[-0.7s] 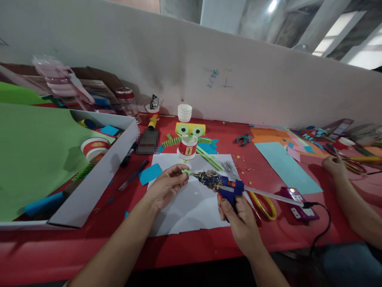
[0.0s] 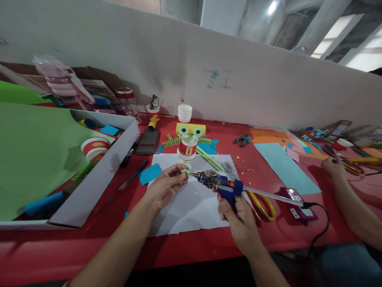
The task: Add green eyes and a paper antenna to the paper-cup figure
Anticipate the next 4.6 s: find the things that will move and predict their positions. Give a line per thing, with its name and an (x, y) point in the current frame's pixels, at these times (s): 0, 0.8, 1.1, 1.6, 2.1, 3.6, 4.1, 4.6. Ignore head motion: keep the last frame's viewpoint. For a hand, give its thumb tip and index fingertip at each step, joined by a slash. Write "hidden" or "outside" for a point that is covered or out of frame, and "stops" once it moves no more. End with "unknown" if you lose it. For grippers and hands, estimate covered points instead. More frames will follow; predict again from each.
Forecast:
small green folded paper antenna: (186, 171) (160, 116) (189, 106) (192, 117) (194, 119) (193, 124) stops
blue hot glue gun: (224, 186) hidden hidden (258, 171) stops
left hand: (189, 175)/(186, 169) (161, 118)/(158, 107) (191, 112)/(192, 103) (191, 119)/(194, 113) (192, 122)/(195, 117) (180, 133)/(175, 107) (175, 222)/(180, 226) (172, 231)/(176, 240)

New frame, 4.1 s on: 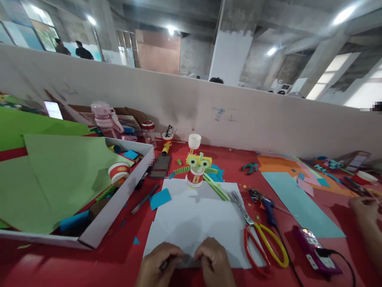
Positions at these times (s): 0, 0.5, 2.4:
left hand: (180, 254)/(184, 259) (177, 263)/(179, 275) (12, 183)/outside
right hand: (206, 254)/(195, 264) (205, 257)/(192, 263) (165, 254)/(151, 269)

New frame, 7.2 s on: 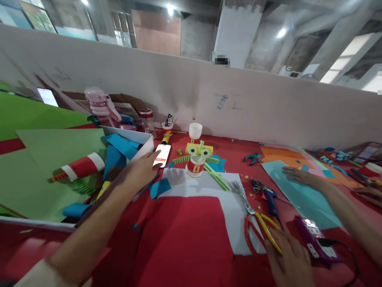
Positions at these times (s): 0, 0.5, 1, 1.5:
large scissors with red and yellow handles: (252, 214) (254, 217) (252, 253) outside
large red paper sheet: (185, 239) (185, 239) (178, 235) (179, 242)
left hand: (160, 163)/(162, 152) outside/(195, 277) outside/(191, 263) outside/(197, 271)
right hand: (269, 243)/(268, 230) (262, 236)/(259, 220) unknown

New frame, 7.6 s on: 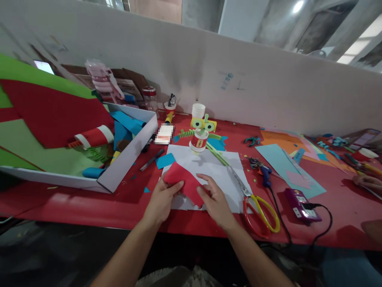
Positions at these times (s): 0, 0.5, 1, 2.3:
small red paper piece: (184, 182) (181, 168) (182, 169) (181, 164)
right hand: (199, 188)/(197, 176) (192, 177)/(193, 183) stops

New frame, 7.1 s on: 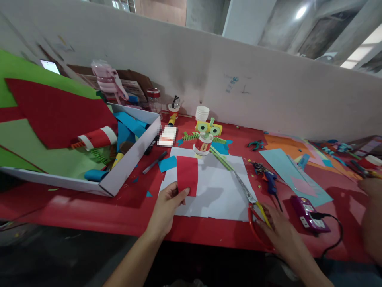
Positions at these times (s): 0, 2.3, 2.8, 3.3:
large scissors with red and yellow handles: (254, 204) hidden hidden (207, 232)
small red paper piece: (187, 175) (188, 184) stops
left hand: (190, 187)/(186, 191) (199, 197)/(197, 194) (198, 196)/(194, 193) (195, 195)/(192, 195)

